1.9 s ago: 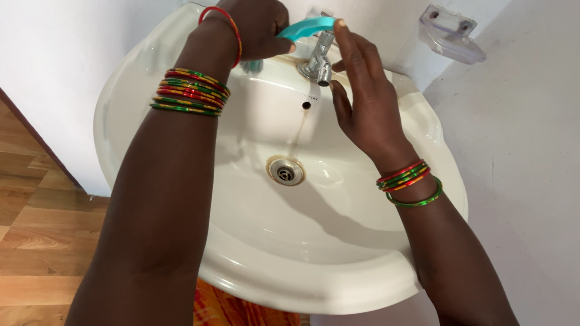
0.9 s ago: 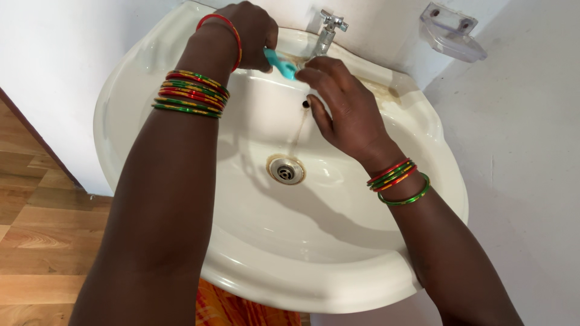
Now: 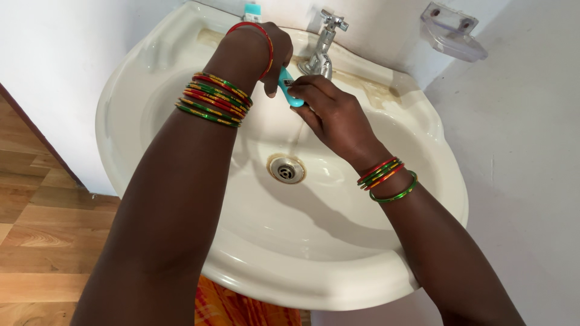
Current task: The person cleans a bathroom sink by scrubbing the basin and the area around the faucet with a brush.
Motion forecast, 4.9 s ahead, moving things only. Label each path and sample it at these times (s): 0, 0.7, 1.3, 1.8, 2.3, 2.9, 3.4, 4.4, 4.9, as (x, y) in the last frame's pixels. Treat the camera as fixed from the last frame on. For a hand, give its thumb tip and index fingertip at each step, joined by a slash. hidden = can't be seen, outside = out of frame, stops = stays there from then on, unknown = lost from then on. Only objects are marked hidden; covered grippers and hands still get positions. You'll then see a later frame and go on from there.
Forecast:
turquoise scrub brush: (281, 69) (286, 68) (276, 72) (272, 73) (279, 72) (285, 67) (302, 67) (310, 95) (316, 124)
left hand: (269, 96)/(273, 67) (271, 93)/(277, 72) (261, 93)/(263, 71) (257, 90)/(260, 71) (260, 90)/(264, 73) (270, 83)/(274, 66) (290, 84)/(297, 68) (302, 109)/(307, 89) (296, 132)/(300, 124)
right hand: (293, 108)/(292, 92) (304, 101)/(306, 86) (298, 107)/(298, 91) (292, 113)/(294, 100) (303, 107)/(303, 91) (320, 93)/(320, 78) (364, 71)/(359, 66) (358, 107)/(355, 94) (350, 122)/(339, 112)

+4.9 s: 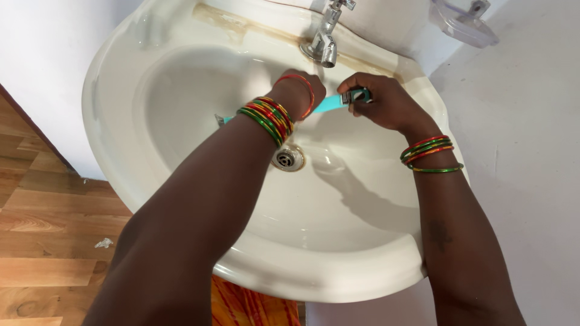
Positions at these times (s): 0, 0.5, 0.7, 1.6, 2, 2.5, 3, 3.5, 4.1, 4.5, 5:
turquoise scrub brush: (317, 107) (322, 105) (329, 93) (337, 98) (340, 98) (343, 96) (346, 99) (350, 94) (360, 88) (366, 87) (371, 84)
left hand: (295, 114)/(300, 106) (301, 106)/(304, 102) (305, 95)/(310, 89) (310, 102)/(318, 97) (315, 99)/(323, 95) (313, 99)/(319, 97) (313, 103)/(318, 101) (316, 105)/(320, 102) (314, 107)/(319, 103) (308, 104)/(310, 100) (315, 112)/(318, 106)
right hand: (354, 105)/(343, 93) (359, 99)/(348, 85) (366, 92)/(360, 77) (368, 94)/(365, 78) (369, 90)/(367, 75) (381, 85)/(378, 67) (384, 86)/(382, 65) (388, 78)/(389, 53) (407, 69)/(408, 46) (413, 69)/(414, 46) (418, 67)/(421, 38)

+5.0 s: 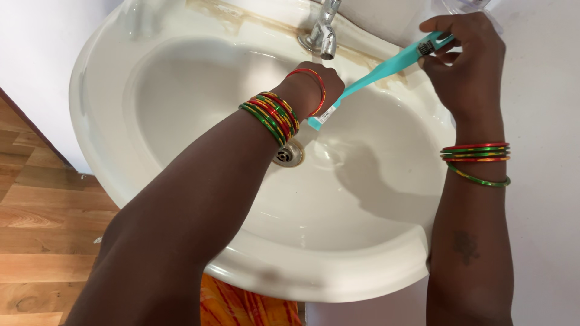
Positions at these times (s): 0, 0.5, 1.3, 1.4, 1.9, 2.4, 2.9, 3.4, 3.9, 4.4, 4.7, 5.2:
turquoise scrub brush: (372, 78) (374, 80) (372, 93) (376, 90) (372, 96) (374, 97) (387, 96) (396, 99) (394, 100) (399, 96) (394, 103) (397, 108)
left hand: (315, 106)/(318, 100) (332, 101)/(350, 86) (347, 105)/(389, 85) (346, 107)/(384, 91) (340, 119)/(374, 105) (335, 127)/(362, 108) (313, 130)/(321, 129) (330, 154)/(346, 148) (324, 158)/(340, 153) (322, 159)/(340, 153) (341, 152)/(378, 131) (351, 183)/(385, 175)
right hand: (422, 60)/(426, 30) (419, 63)/(422, 34) (409, 72)/(410, 45) (414, 71)/(414, 44) (399, 72)/(403, 44) (406, 64)/(413, 50) (427, 59)/(435, 38) (429, 60)/(441, 37) (423, 54)/(433, 32) (431, 51)/(442, 29) (422, 63)/(432, 38) (422, 63)/(433, 43)

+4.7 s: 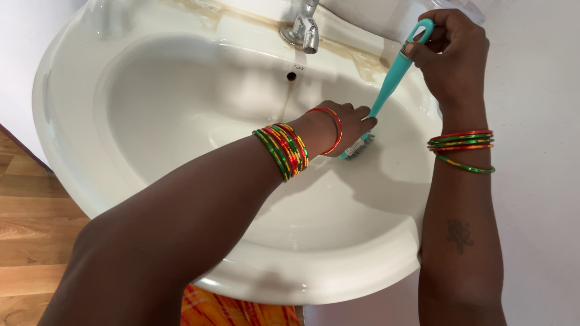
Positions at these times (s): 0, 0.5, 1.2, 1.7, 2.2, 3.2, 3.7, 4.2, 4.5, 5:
turquoise scrub brush: (383, 94) (386, 99) (382, 106) (395, 119) (391, 132) (409, 130) (414, 130) (406, 135) (407, 130) (398, 132)
left hand: (331, 146)/(368, 123) (342, 178)/(377, 169) (360, 140)/(362, 125) (361, 142)/(359, 124) (353, 159)/(357, 146) (338, 176)/(346, 172) (348, 174)/(355, 173) (354, 178)/(346, 173) (334, 184)/(336, 177) (314, 211)/(316, 197)
right hand: (411, 50)/(421, 24) (411, 51)/(422, 29) (391, 86)/(394, 78) (408, 100)/(417, 100) (407, 108)/(421, 101) (423, 99)/(429, 99) (427, 97)/(434, 96) (417, 101)/(422, 102) (417, 98)/(424, 98) (407, 99)/(413, 95)

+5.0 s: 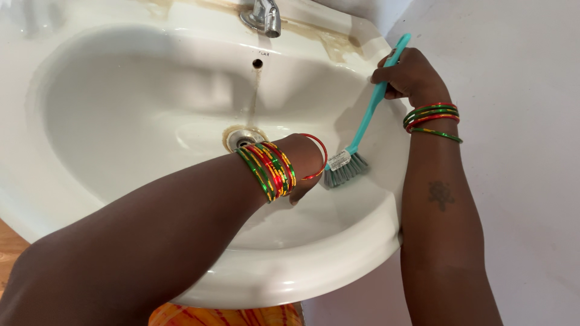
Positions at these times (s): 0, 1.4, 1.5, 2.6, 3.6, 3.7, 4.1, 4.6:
turquoise scrub brush: (369, 112) (352, 110) (351, 109) (331, 111) (318, 110) stops
left hand: (289, 202)/(291, 186) (379, 242)/(334, 215) (378, 242)/(333, 215) (379, 242)/(332, 215) stops
right hand: (374, 76)/(380, 72) (350, 80)/(361, 81) (349, 80)/(360, 80) (347, 87)/(350, 80) (336, 95)/(337, 80) (338, 94)/(339, 83) (336, 91)/(341, 79) (335, 90)/(341, 77)

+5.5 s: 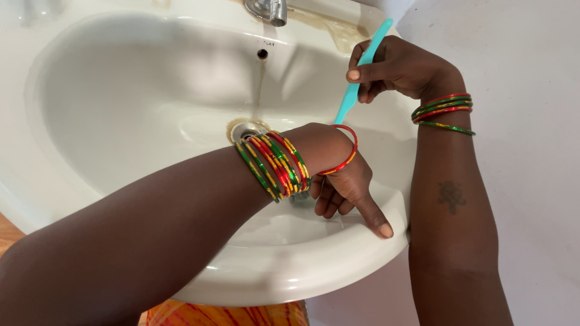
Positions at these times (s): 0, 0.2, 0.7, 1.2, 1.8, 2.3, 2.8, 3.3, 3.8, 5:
turquoise scrub brush: (345, 106) (354, 106) (364, 91) (381, 89) (398, 78) (405, 76) (407, 73) (408, 77) (407, 84) (377, 103)
left hand: (387, 236)/(335, 212) (386, 222)/(334, 213) (355, 204)/(332, 204) (337, 211)/(315, 201) (333, 212)/(312, 198) (330, 213)/(310, 197) (326, 212)/(305, 198) (327, 211)/(307, 196) (329, 211)/(309, 197) (371, 163)/(351, 161)
right hand: (351, 77)/(356, 78) (355, 73)/(362, 77) (372, 60)/(376, 60) (382, 51)/(386, 54) (400, 33)/(406, 34) (412, 29)/(418, 28) (423, 18)/(425, 16) (422, 13)/(424, 14) (419, 25)/(426, 21) (399, 6)/(383, 21)

